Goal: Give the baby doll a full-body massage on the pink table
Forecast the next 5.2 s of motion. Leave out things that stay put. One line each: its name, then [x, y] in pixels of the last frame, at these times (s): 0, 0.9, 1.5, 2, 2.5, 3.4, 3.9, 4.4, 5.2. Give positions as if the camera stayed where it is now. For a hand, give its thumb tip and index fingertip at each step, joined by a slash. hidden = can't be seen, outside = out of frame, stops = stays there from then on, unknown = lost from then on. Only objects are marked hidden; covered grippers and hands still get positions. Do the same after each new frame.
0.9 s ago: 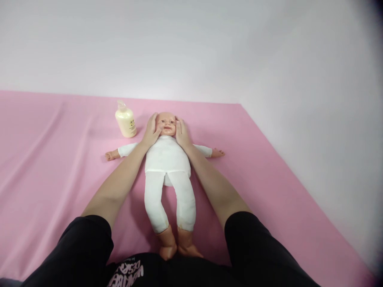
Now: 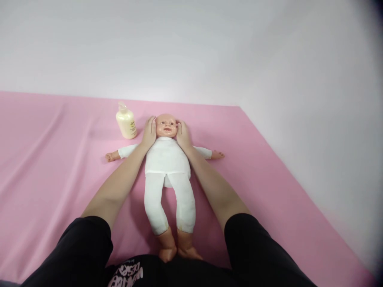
left hand: [154, 123]/[156, 117] [154, 122]/[157, 117] [155, 122]/[158, 117] [116, 101]/[134, 99] [119, 95]/[128, 107] [130, 100]/[133, 99] [124, 105]/[128, 108] [123, 104]/[127, 108] [186, 123]/[200, 108]

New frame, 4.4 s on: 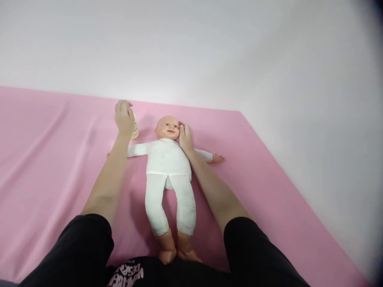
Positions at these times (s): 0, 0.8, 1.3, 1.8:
left hand: [128, 104]/[131, 109] [192, 126]/[205, 112] unknown

